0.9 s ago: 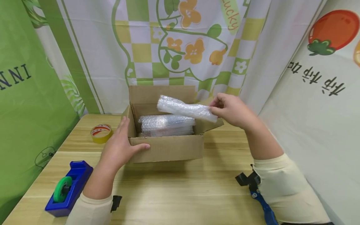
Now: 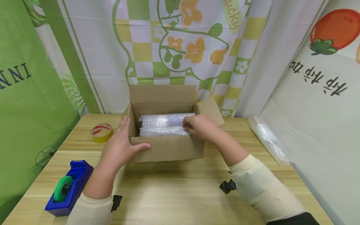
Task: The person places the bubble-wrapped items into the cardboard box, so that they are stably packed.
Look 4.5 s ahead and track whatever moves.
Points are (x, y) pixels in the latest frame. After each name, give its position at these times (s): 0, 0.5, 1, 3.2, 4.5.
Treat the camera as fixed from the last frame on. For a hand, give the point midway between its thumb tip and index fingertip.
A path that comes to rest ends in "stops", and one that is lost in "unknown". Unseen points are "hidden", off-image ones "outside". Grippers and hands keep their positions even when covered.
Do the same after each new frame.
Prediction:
large white bubble-wrapped item: (268, 140) (268, 140) hidden hidden (203, 93)
right hand: (187, 129) (187, 128) (233, 102) unknown

